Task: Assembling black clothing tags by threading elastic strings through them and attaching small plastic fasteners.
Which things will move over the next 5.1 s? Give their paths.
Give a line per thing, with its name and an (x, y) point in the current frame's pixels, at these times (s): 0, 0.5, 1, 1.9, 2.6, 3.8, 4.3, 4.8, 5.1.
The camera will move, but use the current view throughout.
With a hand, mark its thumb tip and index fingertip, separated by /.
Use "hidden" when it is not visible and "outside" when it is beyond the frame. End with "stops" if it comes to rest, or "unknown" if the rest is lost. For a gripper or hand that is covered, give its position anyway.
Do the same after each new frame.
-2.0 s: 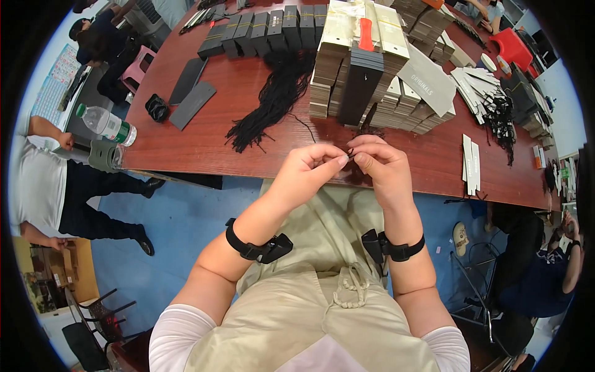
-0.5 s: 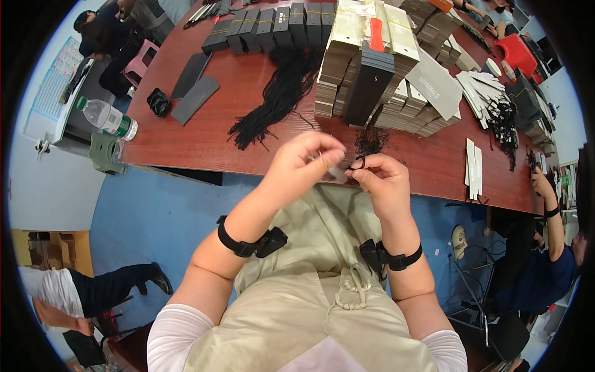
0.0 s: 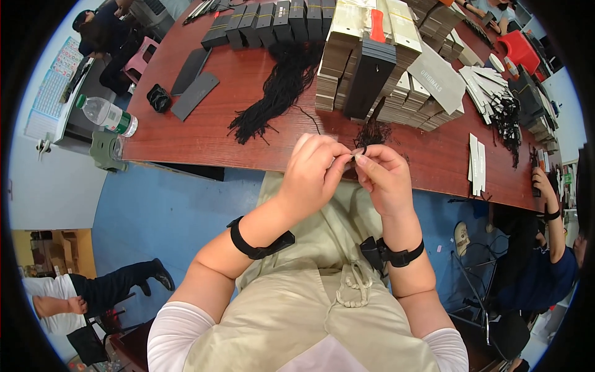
black elastic string: (360, 153) (361, 156) (362, 157) (358, 156) (350, 166) (345, 177) (351, 159) (343, 141) (355, 135)
grey ORIGINALS tag: hidden hidden hidden hidden hidden (430, 80) (439, 89) (472, 78) (381, 96)
left hand: (343, 160)/(344, 154) (343, 164)/(349, 156) (346, 171)/(346, 168) (341, 161)/(344, 159) (336, 169)/(338, 167) (339, 158)/(341, 165) (348, 162)/(353, 176) (338, 150)/(346, 158) (343, 143)/(355, 151)
right hand: (359, 161)/(361, 156) (363, 162)/(370, 160) (358, 165)/(365, 165) (359, 162)/(364, 158) (362, 171)/(362, 161) (358, 180)/(359, 174) (441, 106)/(450, 89) (460, 105)/(482, 89) (386, 123)/(389, 120)

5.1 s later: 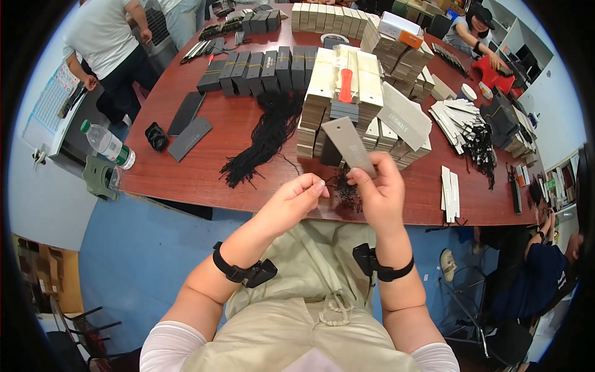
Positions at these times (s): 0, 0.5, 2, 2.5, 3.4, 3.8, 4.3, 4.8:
black elastic string: (330, 180) (340, 133) (316, 145) (303, 153) (288, 173) (325, 189) (319, 197) (319, 192)
grey ORIGINALS tag: (350, 147) (347, 154) (344, 153) (333, 175) (292, 166) (306, 197) (306, 209) (316, 203)
black clothing tag: hidden (339, 120) (330, 148) (329, 179) (291, 169) (308, 199) (309, 212) (319, 203)
left hand: (320, 188)/(330, 194) (340, 155)/(349, 166) (314, 163)/(317, 179) (314, 170)/(319, 185) (303, 182)/(309, 188) (298, 185)/(300, 175) (306, 191)/(302, 174) (320, 218)/(327, 199)
right hand: (355, 169)/(358, 166) (348, 176)/(347, 171) (355, 176)/(363, 173) (336, 195)/(343, 188) (370, 144)/(354, 140) (372, 179)/(363, 150) (320, 195)/(313, 187) (335, 191)/(329, 187)

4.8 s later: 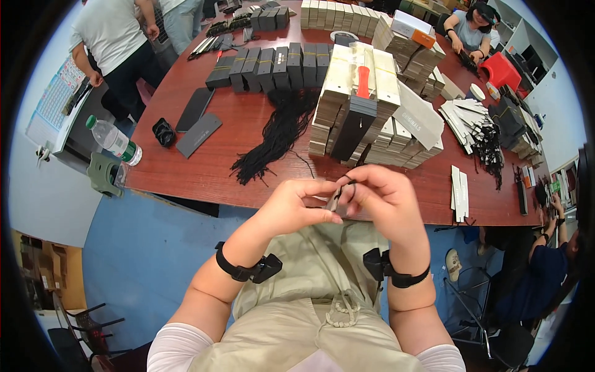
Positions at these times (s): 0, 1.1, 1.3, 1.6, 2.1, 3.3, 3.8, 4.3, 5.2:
black elastic string: (348, 189) hidden hidden (457, 223) (465, 220) stops
grey ORIGINALS tag: (335, 200) (357, 203) (408, 192) (462, 193) stops
black elastic string: hidden (310, 161) (310, 161) (307, 165) (332, 189) (302, 210) (336, 214) (340, 204) (353, 188)
left hand: (334, 215)/(341, 196) (341, 208)/(357, 185) (304, 197)/(309, 180) (314, 195)/(315, 186) (324, 191)/(323, 189) (274, 160)/(279, 150) (321, 203)/(330, 174) (331, 212)/(337, 168) (338, 201)/(339, 200)
right hand: (351, 188)/(345, 184) (362, 202)/(363, 203) (442, 198)/(434, 202) (470, 211)/(469, 214) (343, 206)/(343, 187) (342, 249)/(337, 247) (349, 211)/(344, 206) (342, 208)/(334, 205) (349, 193)/(344, 191)

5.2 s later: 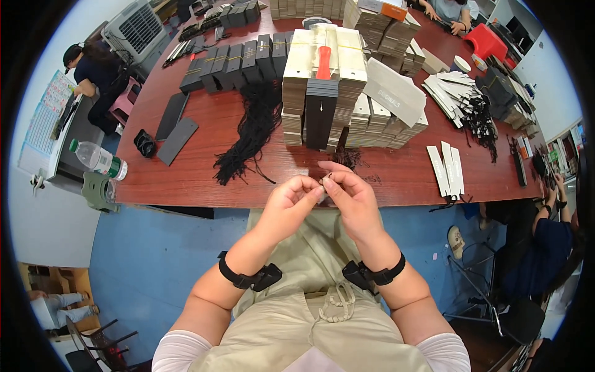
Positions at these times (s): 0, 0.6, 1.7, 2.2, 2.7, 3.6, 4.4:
black elastic string: (326, 178) (325, 181) (323, 184) (326, 185) (328, 201) (334, 187) (333, 183)
small black fastener: hidden (368, 166) (326, 189) (328, 185) (328, 200) (326, 193) (320, 189)
left hand: (319, 192)/(320, 190) (316, 187)/(317, 187) (315, 189)/(317, 188) (319, 191)/(321, 189) (324, 203)/(327, 204) (317, 198)/(318, 192) (311, 193)/(316, 183)
right hand: (329, 182)/(325, 180) (369, 165)/(376, 163) (328, 192)/(331, 183) (328, 188)/(321, 179) (337, 196)/(335, 195) (327, 196)/(332, 194) (331, 190)/(338, 186)

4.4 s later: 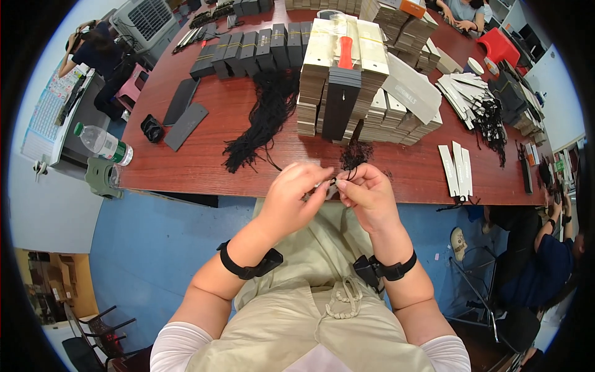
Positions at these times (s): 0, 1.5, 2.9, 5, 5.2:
black elastic string: (346, 176) (326, 190) (332, 192) (343, 103) (340, 104)
grey ORIGINALS tag: (406, 93) (406, 93) (406, 93) (353, 123) (353, 124)
left hand: (323, 184)/(329, 174) (318, 188)/(319, 186) (320, 189)/(314, 194) (329, 113)/(335, 113) (326, 114)/(329, 118)
right hand: (344, 183)/(351, 179) (335, 196)/(335, 169) (345, 197)/(343, 192) (354, 154)/(374, 145) (348, 147)/(371, 136)

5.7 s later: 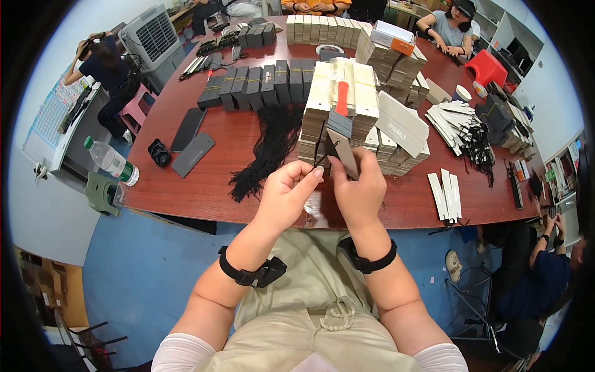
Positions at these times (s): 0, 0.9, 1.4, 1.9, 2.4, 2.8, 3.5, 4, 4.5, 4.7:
black elastic string: (323, 160) (320, 176) (322, 177) (308, 179) (320, 169) (327, 169) (345, 186) (324, 197) (330, 195) (333, 197)
grey ORIGINALS tag: (343, 153) (350, 166) (351, 165) (347, 175) (314, 181) (317, 193) (308, 198) (307, 217) (318, 209) (316, 206)
black clothing tag: (330, 149) (338, 176) (338, 179) (335, 189) hidden hidden (311, 208) hidden hidden hidden
left hand: (318, 173)/(318, 181) (332, 191)/(326, 190) (327, 196)/(328, 192) (317, 182)/(311, 175) (313, 190)/(316, 191) (312, 188)/(317, 191) (293, 197)/(295, 183) (304, 198)/(314, 184) (319, 223)/(325, 193) (318, 222)/(321, 192)
right hand: (338, 159)/(353, 154) (344, 196)/(361, 192) (344, 195)/(355, 187) (338, 193)/(336, 173) (328, 183)/(327, 165) (339, 150)/(334, 161) (377, 184)/(363, 160) (323, 202)/(316, 182) (328, 199)/(322, 191) (360, 185)/(355, 183)

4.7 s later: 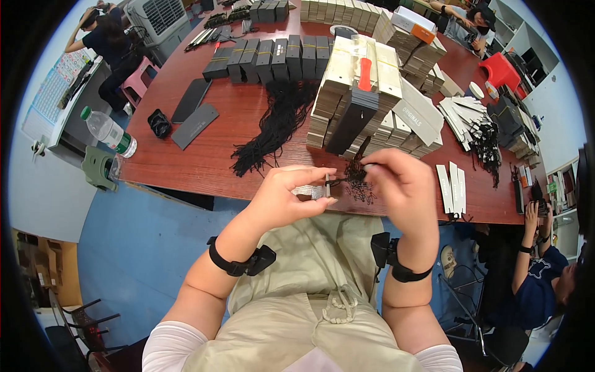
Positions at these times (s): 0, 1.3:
black elastic string: (346, 178) (349, 195)
grey ORIGINALS tag: (327, 186) (348, 193)
left hand: (326, 204)/(332, 172) (342, 203)/(355, 178)
right hand: (375, 168)/(371, 166) (351, 203)/(358, 203)

